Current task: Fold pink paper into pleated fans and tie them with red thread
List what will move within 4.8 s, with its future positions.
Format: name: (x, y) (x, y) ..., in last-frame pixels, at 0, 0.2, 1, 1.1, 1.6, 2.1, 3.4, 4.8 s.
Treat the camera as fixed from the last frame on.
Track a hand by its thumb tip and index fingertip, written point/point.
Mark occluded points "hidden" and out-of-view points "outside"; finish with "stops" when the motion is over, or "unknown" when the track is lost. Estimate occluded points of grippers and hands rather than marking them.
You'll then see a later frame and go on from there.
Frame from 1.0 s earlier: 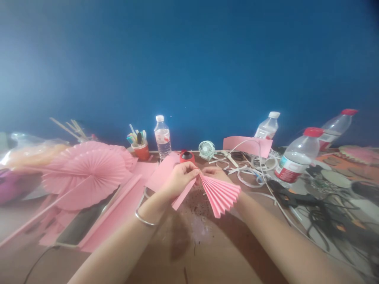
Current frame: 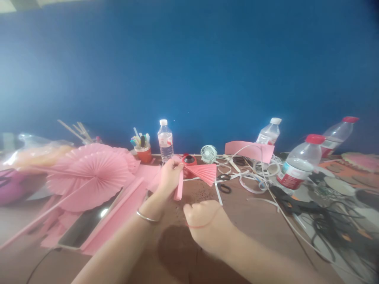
pleated pink paper fan: (198, 172) (194, 168) (182, 195) (184, 194) (203, 199) (209, 198) (196, 214) (204, 215)
red thread: (201, 226) (212, 196) hidden hidden hidden hidden (203, 192) (203, 205)
left hand: (184, 164)/(184, 166) (179, 160)/(178, 161) (187, 165)/(183, 168) (188, 166)/(184, 168) (196, 170)/(194, 174) (199, 177)/(200, 180) (201, 200)/(206, 202) (197, 202)/(198, 204)
right hand: (195, 217)/(192, 219) (205, 213)/(204, 214) (231, 163)/(230, 161) (235, 158)/(234, 156) (198, 173)/(195, 184) (205, 171)/(202, 172) (206, 190)/(204, 194) (205, 200)/(200, 205)

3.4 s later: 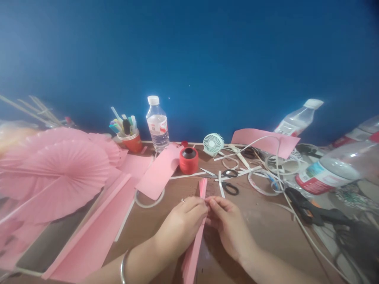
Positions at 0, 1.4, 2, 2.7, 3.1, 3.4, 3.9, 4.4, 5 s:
pleated pink paper fan: (197, 235) (207, 231) (206, 232) (207, 233) (205, 233) (205, 233) stops
red thread: (207, 202) (206, 217) (205, 218) (205, 218) (204, 212) hidden hidden hidden hidden
left hand: (203, 214)/(210, 216) (197, 212)/(199, 215) (189, 201)/(196, 203) (195, 212)/(196, 211) (195, 207)/(196, 211) (199, 209)/(201, 212) (191, 206)/(198, 211) (195, 209)/(198, 214) (168, 201)/(170, 206)
right hand: (210, 200)/(207, 204) (208, 209)/(200, 215) (207, 208)/(199, 210) (209, 210)/(203, 212) (205, 212)/(197, 216) (205, 213)/(200, 218) (205, 225)/(197, 223) (205, 226)/(196, 222) (204, 223)/(199, 224)

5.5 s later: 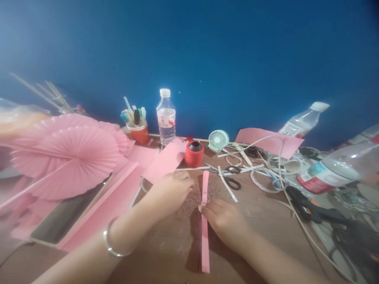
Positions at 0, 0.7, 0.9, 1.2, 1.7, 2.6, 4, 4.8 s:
left hand: (190, 189)/(190, 194) (146, 151)/(146, 151) (139, 148)/(140, 151) (193, 196)/(204, 198) (198, 198)/(199, 204) (198, 202)/(199, 208) (197, 196)/(198, 204) (201, 200)/(203, 204)
right hand: (207, 211)/(202, 213) (207, 212)/(203, 214) (206, 213)/(202, 215) (205, 212)/(202, 213) (206, 201)/(201, 205) (208, 197)/(205, 201) stops

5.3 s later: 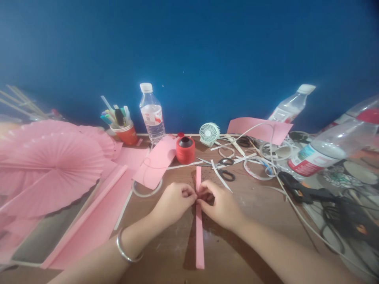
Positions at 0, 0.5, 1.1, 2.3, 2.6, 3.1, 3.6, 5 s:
pleated pink paper fan: (199, 217) (199, 217) (202, 217) (199, 219) (198, 219) (197, 219) (208, 220) (207, 218)
left hand: (193, 198)/(194, 202) (191, 199)/(194, 204) (191, 198)/(192, 204) (191, 200)/(191, 206) (192, 201)/(190, 208) (191, 201)/(188, 208) (193, 201)/(192, 208) (194, 199)/(196, 204)
right hand: (202, 201)/(199, 195) (202, 199)/(197, 201) (203, 201)/(200, 204) (201, 203)/(201, 204) (199, 203)/(200, 202) (199, 200)/(200, 203) (209, 200)/(200, 197) (204, 201)/(201, 205)

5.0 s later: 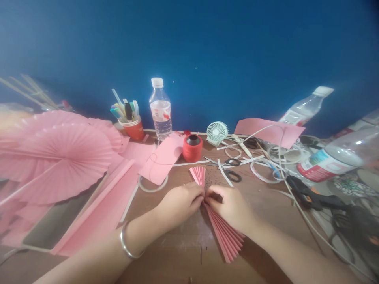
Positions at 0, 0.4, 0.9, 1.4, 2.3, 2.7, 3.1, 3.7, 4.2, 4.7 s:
pleated pink paper fan: (213, 217) (209, 213) (215, 211) (211, 215) (204, 216) (204, 215) stops
left hand: (200, 197)/(202, 202) (199, 193)/(198, 198) (201, 193)/(200, 197) (199, 193)/(200, 194) (198, 190)/(199, 195) (198, 192)/(199, 196) (198, 196)/(197, 198) (193, 195)/(191, 200) (188, 196)/(189, 202) (188, 196)/(189, 200)
right hand: (210, 199)/(207, 203) (205, 198)/(207, 198) (210, 201)/(208, 189) (204, 202)/(208, 187) (214, 194)/(209, 191) (207, 201)/(206, 198) (208, 208)/(207, 215) (215, 219)/(206, 220) (216, 226)/(207, 227) (214, 229)/(206, 225)

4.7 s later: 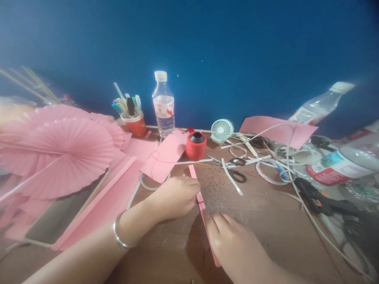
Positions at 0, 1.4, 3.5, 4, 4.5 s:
right hand: (217, 230)/(209, 225) (219, 212)/(210, 216) (214, 196)/(210, 203) (221, 192)/(209, 188) (213, 201)/(208, 204)

